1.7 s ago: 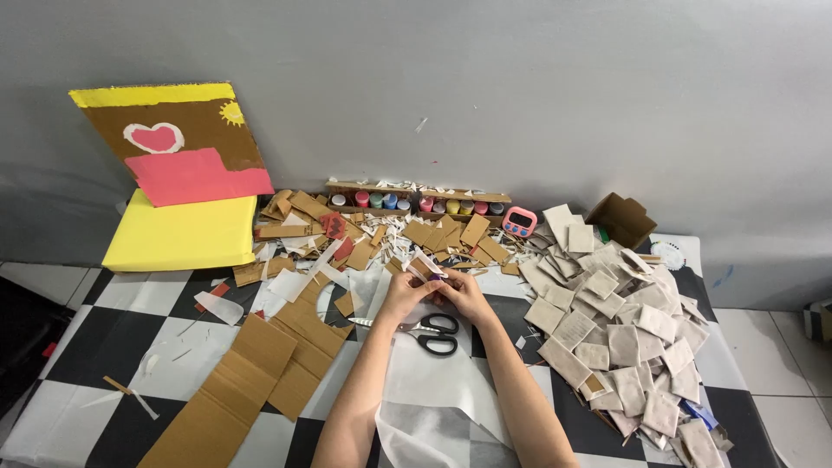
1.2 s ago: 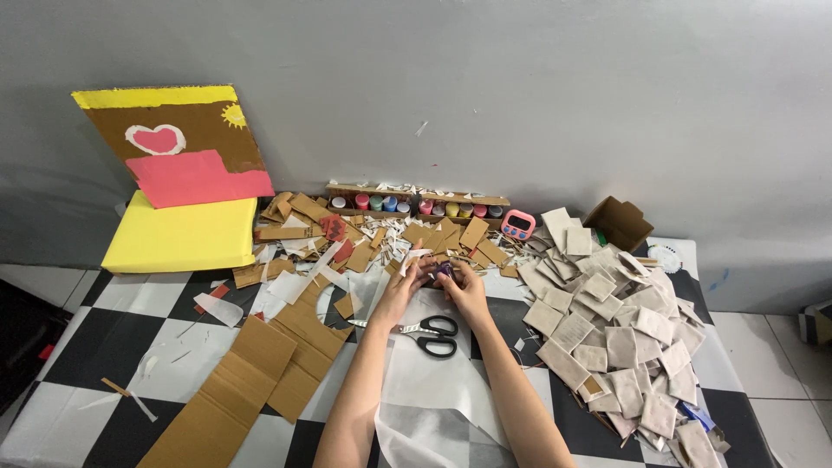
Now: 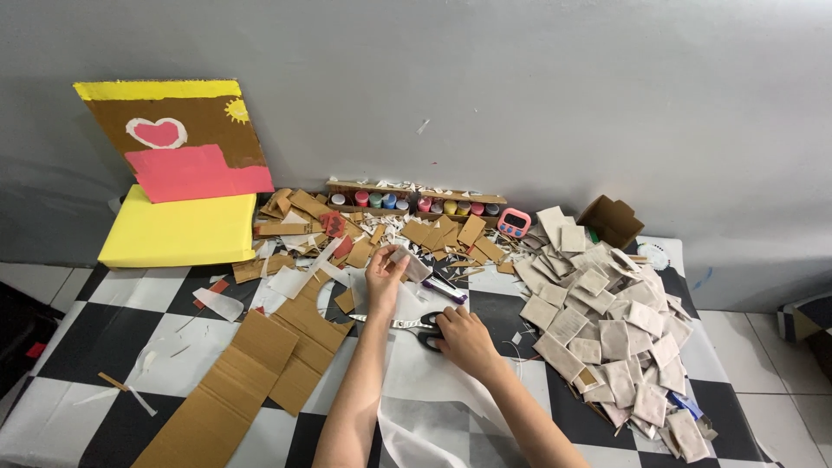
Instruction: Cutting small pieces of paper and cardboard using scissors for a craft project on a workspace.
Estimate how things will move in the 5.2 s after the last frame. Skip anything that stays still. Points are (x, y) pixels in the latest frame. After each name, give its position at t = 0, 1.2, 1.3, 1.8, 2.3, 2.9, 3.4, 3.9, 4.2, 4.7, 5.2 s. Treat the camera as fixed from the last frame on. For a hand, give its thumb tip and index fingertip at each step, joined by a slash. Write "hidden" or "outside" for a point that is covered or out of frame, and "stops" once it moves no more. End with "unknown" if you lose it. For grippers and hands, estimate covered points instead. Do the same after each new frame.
black-handled scissors: (419, 326) (453, 306) (452, 303) (451, 302) (449, 300) (454, 306) (454, 302) (454, 299) (458, 292) (455, 296) (451, 300)
fabric-wrapped cardboard packet: (412, 265) (413, 261) (412, 260) (411, 263) (412, 263) (426, 271) (428, 272) (430, 271) (421, 255) (401, 239) (406, 239)
left hand: (409, 258)/(397, 246) (410, 259)/(400, 243) (409, 258)/(398, 242) (408, 258)/(398, 242) (408, 258)/(398, 243) (422, 265)/(412, 249) (427, 267)/(418, 252) (425, 265)/(416, 251) (407, 254)/(401, 247) (410, 255)/(396, 246) (414, 256)/(406, 253)
right hand: (442, 344)/(441, 326) (453, 327)/(450, 330) (452, 327)/(450, 330) (454, 318)/(453, 330) (454, 317)/(457, 331) (448, 322)/(453, 332) (449, 317)/(454, 330) (448, 314)/(453, 326) (454, 308)/(453, 320) (447, 312)/(450, 320) (445, 318)/(451, 327)

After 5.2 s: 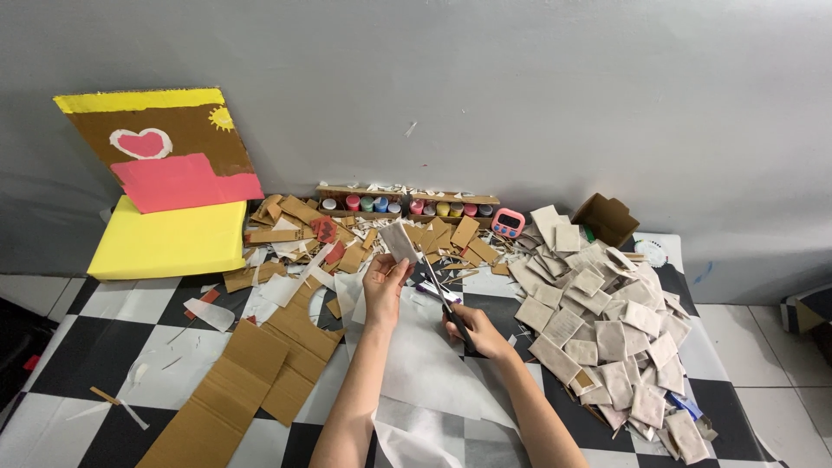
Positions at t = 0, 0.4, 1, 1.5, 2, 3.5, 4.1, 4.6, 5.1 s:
black-handled scissors: (445, 304) (445, 301) (446, 300) (454, 298) (460, 295) (485, 298) (476, 292) (476, 292) (488, 294)
fabric-wrapped cardboard packet: (398, 243) (408, 247) (408, 248) (431, 259) (440, 264) (586, 367) hidden hidden hidden
large translucent white fabric sheet: (432, 382) (432, 382) (432, 382) (432, 382) (432, 382) (432, 382) (430, 396) stops
left hand: (407, 261)/(399, 258) (415, 266)/(406, 265) (416, 266)/(407, 266) (436, 278)/(427, 275) (443, 284)/(433, 281) (574, 351)/(588, 345) (447, 368)/(451, 344) (378, 321)/(393, 303) (349, 313)/(371, 292)
right hand: (439, 323)/(446, 331) (440, 322)/(447, 335) (441, 318)/(449, 332) (443, 311)/(444, 324) (449, 307)/(451, 320) (459, 294)/(461, 308) (468, 303)/(475, 294) (483, 300)/(492, 291) (408, 296)/(408, 278)

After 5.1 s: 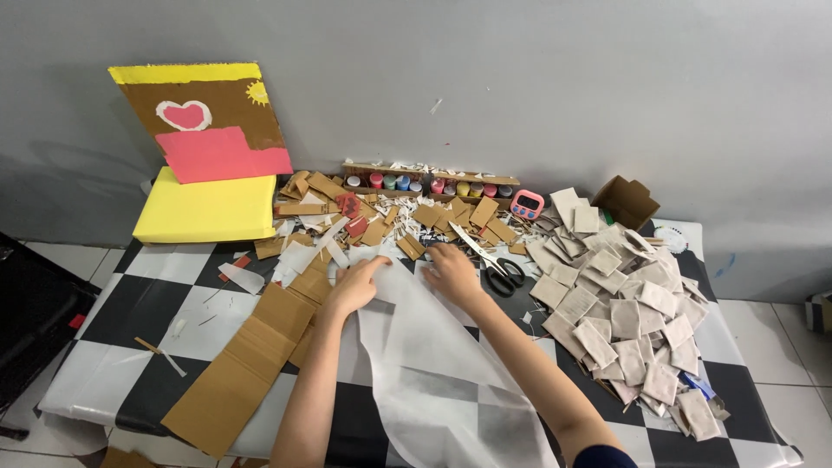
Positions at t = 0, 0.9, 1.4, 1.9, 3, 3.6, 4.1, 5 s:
large translucent white fabric sheet: (438, 367) (451, 357) (447, 345) (440, 345) (449, 337) stops
small brown cardboard square: hidden (423, 212) (443, 259) (457, 204) hidden hidden hidden hidden
brown cardboard rectangle: hidden hidden hidden hidden (465, 239) (444, 255) (440, 250) (437, 253)
left hand: (370, 282)/(390, 264) (445, 276)/(436, 279) (417, 242)/(420, 241) (374, 234)/(357, 218) (434, 266)/(443, 264) (428, 252)/(427, 248) (431, 228)/(431, 239) (430, 260)/(432, 249)
right hand: (426, 270)/(426, 253) (427, 217)/(423, 202) (441, 255)/(440, 256) (452, 206)/(459, 195) (484, 234)/(483, 226) (457, 245)/(455, 244) (454, 247)/(453, 245) (449, 259)/(456, 243)

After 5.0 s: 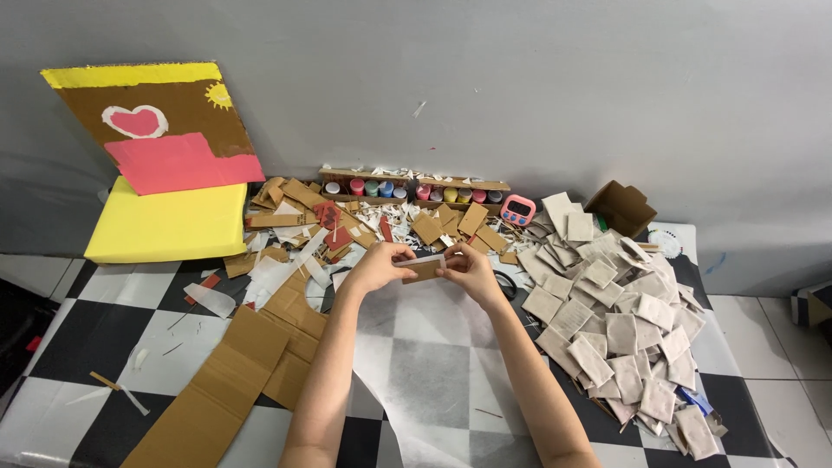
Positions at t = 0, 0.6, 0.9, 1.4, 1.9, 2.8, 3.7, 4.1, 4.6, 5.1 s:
black-handled scissors: (502, 281) (502, 281) (485, 271) (485, 270) (526, 242) (493, 268) (490, 267) (486, 270) (471, 272) (487, 277)
large translucent white fabric sheet: (433, 361) (432, 364) (438, 362) (443, 362) (449, 364) (451, 369) stops
right hand: (435, 275)/(443, 257) (439, 273)/(442, 257) (500, 280)/(502, 273) (498, 290)/(503, 279) (539, 268)/(533, 253) (519, 284)/(501, 258) (512, 286)/(503, 267) (501, 288)/(503, 273) (488, 286)/(493, 273) (505, 294)/(503, 278)

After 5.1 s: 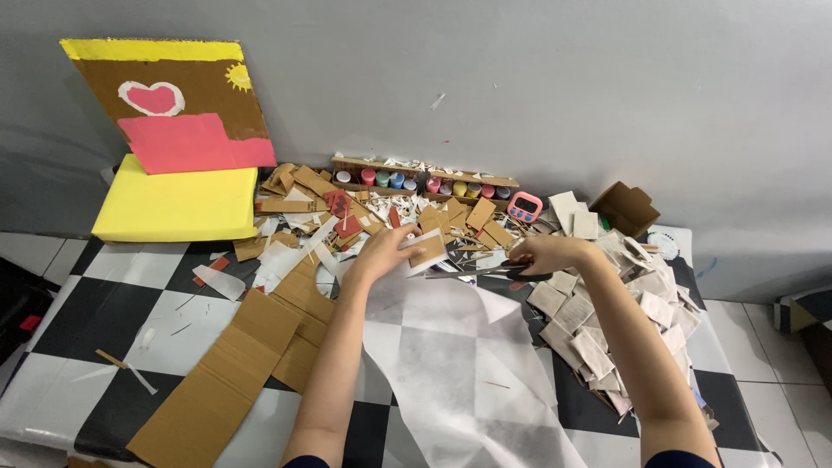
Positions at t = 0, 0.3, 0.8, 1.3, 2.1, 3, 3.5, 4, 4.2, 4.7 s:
black-handled scissors: (494, 270) (513, 279) (497, 300) (475, 306) (463, 296) (465, 297) (465, 298) (471, 294) (460, 293) (408, 321)
large translucent white fabric sheet: (459, 364) (457, 365) (456, 361) (459, 364) (457, 364) (459, 366) (459, 365) (458, 366) (432, 363) (432, 363)
small white fabric piece: hidden hidden hidden hidden hidden hidden hidden hidden (418, 224) (350, 205)
left hand: (425, 254)/(425, 242) (419, 252)/(417, 241) (407, 271)/(418, 232) (420, 273)/(429, 223) (432, 278)/(443, 229) (432, 279)/(442, 227) (434, 280)/(445, 228) (434, 281)/(444, 229) (404, 275)/(414, 222) (348, 212)/(351, 203)
right hand: (511, 287)/(508, 272) (520, 300)/(524, 288) (494, 318)/(499, 314) (477, 323)/(478, 325) (464, 314)/(465, 311) (461, 315)/(475, 317) (461, 319)/(475, 320) (463, 312)/(474, 313) (444, 319)/(456, 320) (420, 337)/(423, 314)

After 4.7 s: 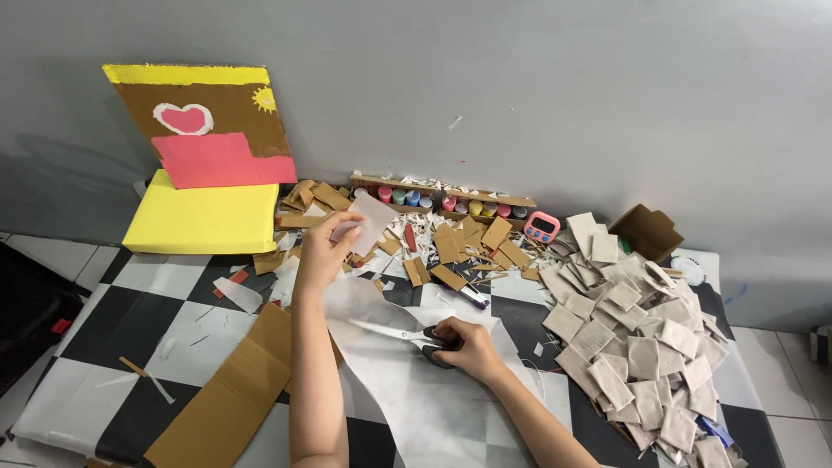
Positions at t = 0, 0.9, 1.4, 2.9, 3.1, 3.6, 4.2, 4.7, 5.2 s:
small white fabric piece: (367, 222) (422, 242) (429, 251) (448, 246) stops
left hand: (364, 229)/(367, 220) (420, 260)/(423, 234) (433, 252)/(407, 212) (440, 254)/(438, 246) (441, 253)/(440, 246) (439, 253)/(439, 248) (432, 256)/(432, 255) (431, 256)/(431, 254) (436, 253)/(423, 244)
right hand: (433, 356)/(437, 332) (463, 292)/(465, 275) (519, 247)/(517, 243) (467, 258)/(472, 257) (468, 258)/(479, 255) (465, 260)/(472, 254) (462, 262)/(471, 260) (467, 263)/(465, 257) (457, 267)/(460, 253)

